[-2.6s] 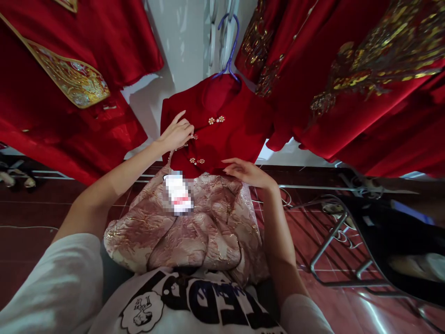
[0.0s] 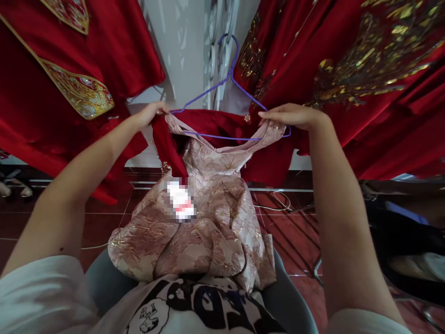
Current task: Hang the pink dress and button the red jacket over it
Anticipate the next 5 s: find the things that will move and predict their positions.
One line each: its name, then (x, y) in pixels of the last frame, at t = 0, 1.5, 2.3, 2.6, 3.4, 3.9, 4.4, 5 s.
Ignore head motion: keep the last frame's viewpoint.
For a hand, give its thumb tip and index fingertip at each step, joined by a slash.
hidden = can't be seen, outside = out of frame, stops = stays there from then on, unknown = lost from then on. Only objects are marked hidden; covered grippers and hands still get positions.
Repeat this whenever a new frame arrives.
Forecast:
red jacket with gold clasps: (216, 128) (175, 164) stops
left hand: (172, 104)/(170, 121) (164, 112)/(169, 112) (187, 154)/(185, 152) (207, 140)/(211, 139) (207, 155)/(206, 155) (212, 156)/(211, 156) (215, 156)/(213, 154) (222, 158)/(220, 159)

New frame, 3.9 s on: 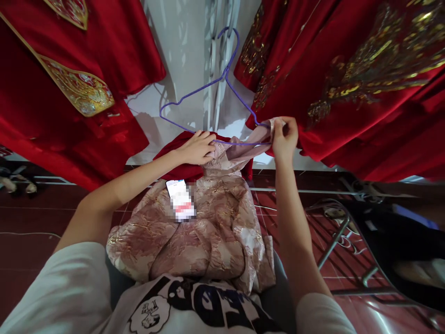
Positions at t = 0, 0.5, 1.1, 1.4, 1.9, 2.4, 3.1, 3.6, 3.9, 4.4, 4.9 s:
red jacket with gold clasps: (185, 167) (185, 167) (185, 167) (185, 167) (185, 167) (185, 167) (185, 167) (185, 167) (185, 167) (185, 167) (165, 151)
purple clothes hanger: (225, 77) (225, 78) (228, 76) (228, 77) (232, 74) (233, 74) (233, 75) (230, 74) stops
left hand: (212, 155)/(211, 154) (215, 155)/(213, 153) (222, 157)/(220, 158) (221, 154)/(218, 155) (160, 138)/(162, 134) (160, 114)/(161, 113) (148, 122)/(149, 123) (181, 102)/(184, 103) (190, 102)/(197, 89) (162, 97)/(171, 117) (157, 123)/(151, 128)
right hand: (278, 116)/(274, 123) (287, 124)/(283, 130) (262, 100)/(261, 106) (261, 110)/(258, 111) (267, 103)/(262, 114) (269, 102)/(265, 114) (267, 103)/(262, 114) (262, 109)/(258, 119) stops

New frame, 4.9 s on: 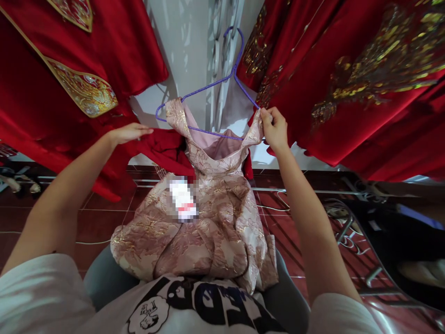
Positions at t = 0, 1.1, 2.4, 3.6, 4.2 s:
red jacket with gold clasps: (169, 150) (180, 130) (194, 132) (210, 134) (214, 135)
pink brocade dress: (203, 218) (195, 221) (200, 228) stops
left hand: (160, 123)/(154, 128) (186, 70)/(187, 73) (200, 103)/(197, 107) (207, 109)/(205, 110) (218, 113)/(212, 117)
right hand: (264, 108)/(259, 120) (255, 109)/(257, 120) (227, 110)/(237, 115) (258, 114)/(261, 120) (226, 142)/(229, 132)

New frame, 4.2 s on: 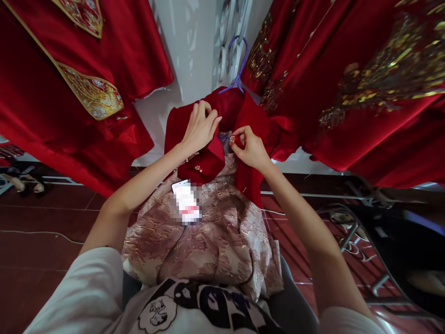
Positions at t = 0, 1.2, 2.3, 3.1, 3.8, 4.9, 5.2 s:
left hand: (224, 117)/(217, 121) (219, 142)/(219, 141) (222, 146)/(223, 143) (222, 145)/(227, 142) (238, 174)/(232, 174) (206, 157)/(207, 156) (205, 158)/(208, 158)
right hand: (231, 146)/(234, 135) (223, 140)/(227, 135) (223, 141)/(225, 134) (219, 159)/(230, 133) (243, 166)/(246, 157) (210, 158)/(213, 152) (208, 158)/(215, 151)

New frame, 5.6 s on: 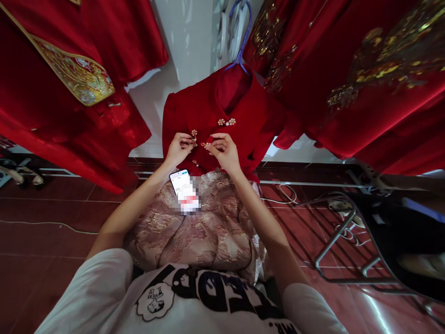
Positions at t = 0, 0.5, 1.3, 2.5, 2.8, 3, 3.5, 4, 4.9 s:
left hand: (192, 146)/(189, 137) (194, 146)/(196, 139) (194, 146)/(195, 138) (197, 143)/(199, 139) (198, 162)/(197, 158) (195, 168)/(201, 165) (194, 164)/(196, 165) (197, 167)/(200, 165) (197, 165)/(200, 163)
right hand: (204, 146)/(211, 137) (203, 144)/(209, 134) (203, 142)/(205, 133) (203, 138)/(205, 132) (218, 155)/(216, 153) (224, 162)/(222, 160) (216, 170)/(219, 166) (214, 168)/(218, 167) (198, 159)/(204, 161)

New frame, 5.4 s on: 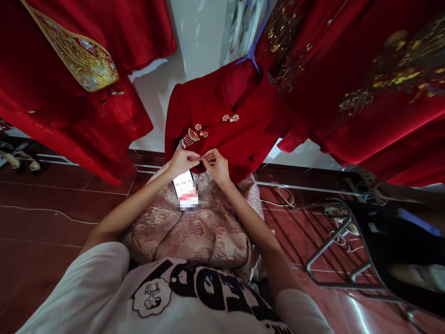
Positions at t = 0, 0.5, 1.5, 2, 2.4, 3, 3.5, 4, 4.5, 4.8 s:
left hand: (197, 162)/(201, 159) (199, 162)/(201, 159) (199, 164)/(198, 157) (199, 162)/(200, 161) (203, 164)/(204, 162) (203, 161)/(201, 160) (203, 160)/(201, 160) (211, 137)/(211, 144) (206, 131)/(205, 131) (208, 128)/(206, 128)
right hand: (201, 156)/(205, 158) (203, 157)/(206, 156) (216, 165)/(217, 163) (207, 173)/(207, 161) (204, 176)/(206, 163) (203, 176)/(204, 163) (205, 176)/(206, 165) (222, 165)/(226, 162) stops

